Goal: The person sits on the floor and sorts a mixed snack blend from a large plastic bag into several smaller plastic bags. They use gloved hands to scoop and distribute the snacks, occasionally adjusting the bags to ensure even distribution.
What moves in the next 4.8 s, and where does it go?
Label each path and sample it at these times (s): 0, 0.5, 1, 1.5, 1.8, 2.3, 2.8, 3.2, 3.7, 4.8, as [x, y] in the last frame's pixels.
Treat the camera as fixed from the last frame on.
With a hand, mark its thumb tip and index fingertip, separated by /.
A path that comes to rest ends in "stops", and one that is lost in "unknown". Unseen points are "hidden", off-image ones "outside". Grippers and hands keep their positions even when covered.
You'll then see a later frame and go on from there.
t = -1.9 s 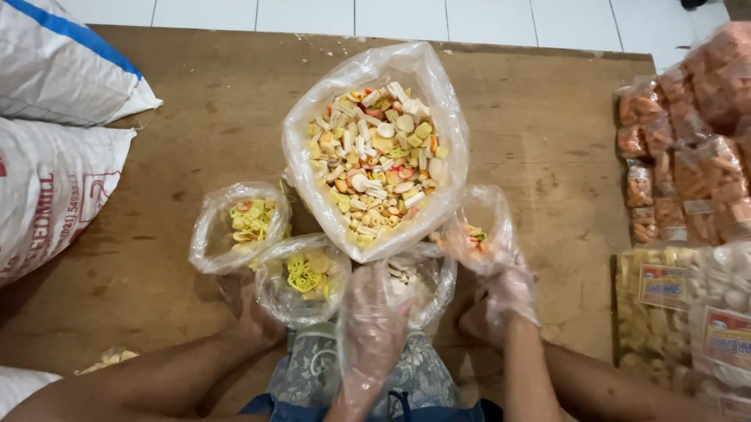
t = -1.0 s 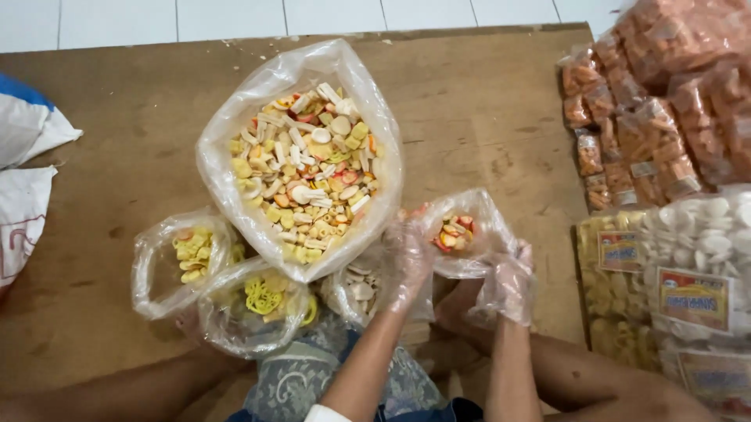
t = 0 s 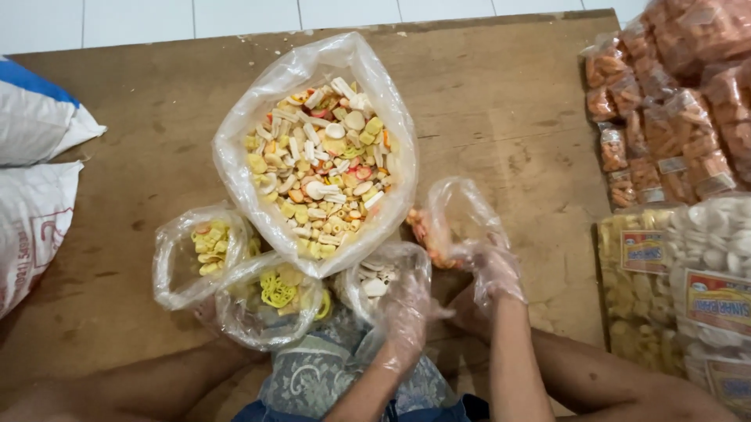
small clear plastic bag of orange-red snacks: [453, 225] [429, 225] [442, 238] [445, 246] stops
left hand: [417, 295]/[411, 288] [417, 300]/[403, 291] [427, 307]/[404, 286] [391, 278]/[374, 272] [240, 189]/[238, 129] [162, 237]/[158, 210] [154, 237]/[147, 231] [176, 222]/[170, 214] [257, 204]/[248, 207] [251, 188]/[239, 188]
right hand: [464, 247]/[471, 226] [518, 257]/[458, 243] [464, 294]/[466, 280] [443, 240]/[453, 190] [369, 156]/[360, 91] [369, 185]/[364, 185] [361, 194]/[374, 191] [358, 198]/[359, 186] [279, 199]/[278, 207] [359, 184]/[360, 179]

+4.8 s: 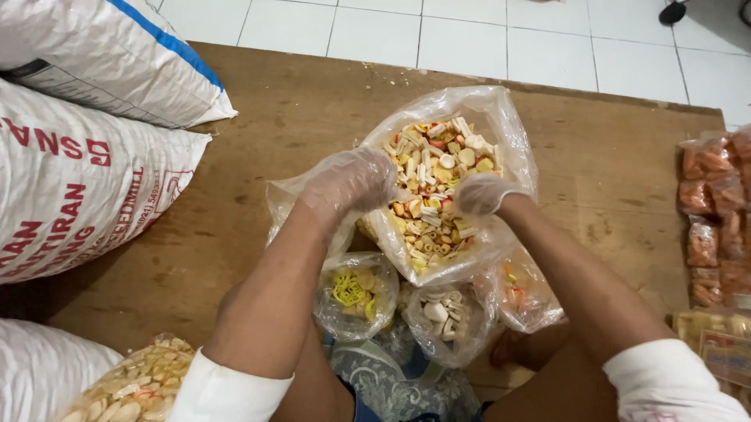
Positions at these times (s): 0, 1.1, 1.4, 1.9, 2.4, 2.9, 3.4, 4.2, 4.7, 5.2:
left hand: [391, 190]/[375, 188] [415, 206]/[410, 205] [406, 194]/[406, 199] [413, 216]/[410, 212] [461, 224]/[455, 217] [447, 197]/[451, 183] [469, 199]/[474, 185] [394, 209]/[391, 216] [395, 212]/[397, 217] [424, 200]/[414, 195]
right hand: [469, 211]/[465, 207] [520, 270]/[509, 267] [497, 254]/[480, 246] [492, 250]/[476, 244] [475, 225]/[469, 210] [539, 264]/[538, 258] [504, 211]/[498, 204] [550, 253]/[541, 248] [524, 253]/[528, 249] [513, 247]/[515, 246]

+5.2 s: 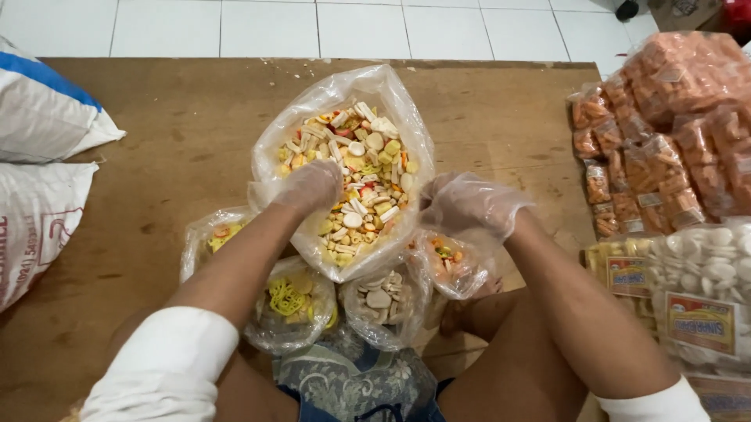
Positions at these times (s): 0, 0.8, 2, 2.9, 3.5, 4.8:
left hand: [339, 193]/[329, 190] [384, 202]/[376, 200] [350, 157]/[370, 153] [341, 151]/[348, 181] [330, 136]/[344, 157] [379, 160]/[366, 125]
right hand: [415, 225]/[420, 223] [378, 190]/[380, 198] [370, 185]/[367, 190] [354, 221]/[349, 225] [346, 219]/[349, 229] [356, 181]/[358, 187]

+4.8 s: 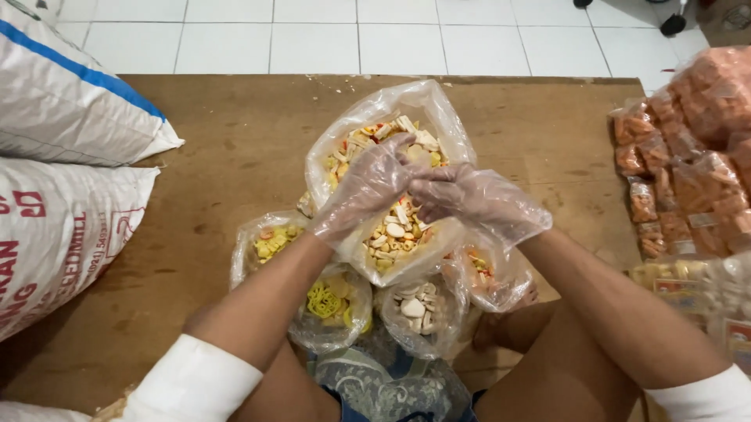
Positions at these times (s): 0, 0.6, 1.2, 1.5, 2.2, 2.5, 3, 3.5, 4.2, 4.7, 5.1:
left hand: [428, 168]/[414, 136] [417, 126]/[400, 109] [392, 112]/[381, 103] [414, 129]/[391, 103] [412, 117]/[395, 99] [398, 110]/[372, 106] [351, 146]/[403, 96] [295, 84]/[346, 66] [280, 77]/[364, 45] [311, 81]/[416, 87] [295, 73]/[397, 56]
right hand: [406, 187]/[405, 194] [419, 171]/[413, 169] [413, 160]/[409, 157] [405, 157]/[404, 148] [396, 166]/[394, 164] [345, 237]/[368, 221] [385, 227]/[361, 228] [348, 249]/[377, 227] [376, 238]/[367, 246] [384, 222]/[367, 225] [435, 267]/[411, 249]

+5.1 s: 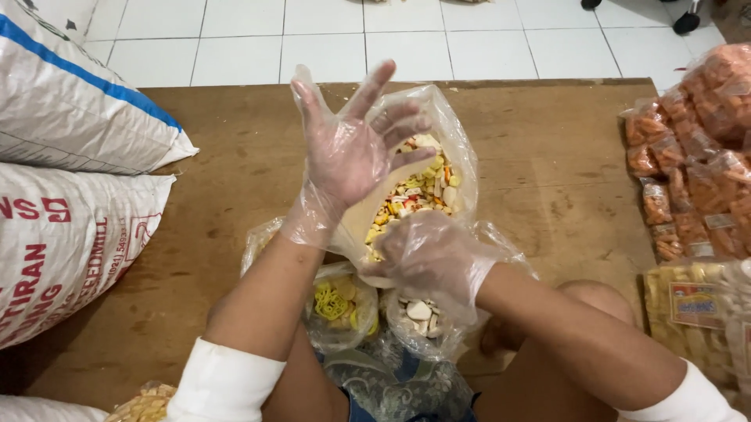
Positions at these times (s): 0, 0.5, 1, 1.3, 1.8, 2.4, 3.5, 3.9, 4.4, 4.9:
left hand: [297, 85]/[393, 67] [384, 111]/[421, 129] [512, 277]/[482, 236] [469, 306]/[444, 306] [360, 200]/[359, 200] [350, 206]/[351, 208] [326, 271]/[322, 251] [335, 263]/[332, 245] [322, 242]/[338, 227] [354, 228]/[353, 221]
right hand: [435, 271]/[410, 253] [475, 92]/[450, 70] [605, 81]/[506, 28] [589, 71]/[540, 34] [421, 183]/[413, 178] [403, 180]/[402, 179] [402, 155]/[398, 140] [429, 179]/[433, 175] [430, 168]/[435, 171] [368, 206]/[378, 192]

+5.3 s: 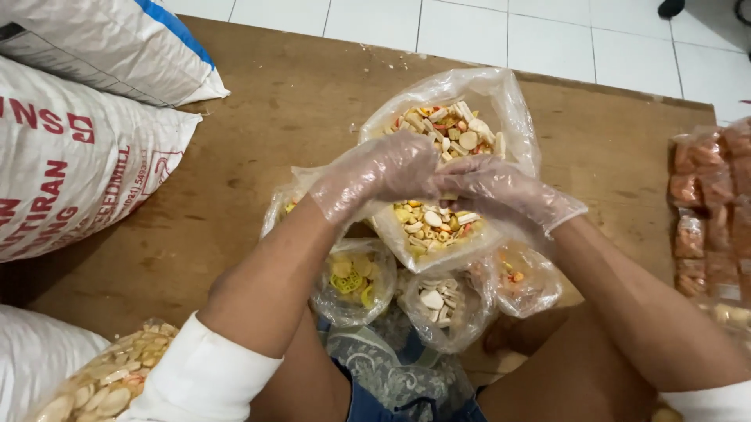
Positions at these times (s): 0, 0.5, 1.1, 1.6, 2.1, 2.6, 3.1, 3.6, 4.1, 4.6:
left hand: [441, 193]/[420, 192] [344, 216]/[336, 196] [444, 196]/[406, 197] [344, 214]/[327, 197] [384, 215]/[365, 198] [416, 202]/[399, 191] [308, 203]/[304, 182] [328, 190]/[316, 181] [338, 194]/[328, 187] [401, 182]/[400, 157]
right hand: [441, 182]/[431, 182] [454, 175]/[441, 170] [432, 169]/[419, 186] [461, 213]/[461, 215] [459, 210]/[456, 213] [403, 175]/[399, 170] [430, 154]/[426, 149] [439, 183]/[436, 174] [438, 205]/[432, 202] [401, 156]/[402, 162]

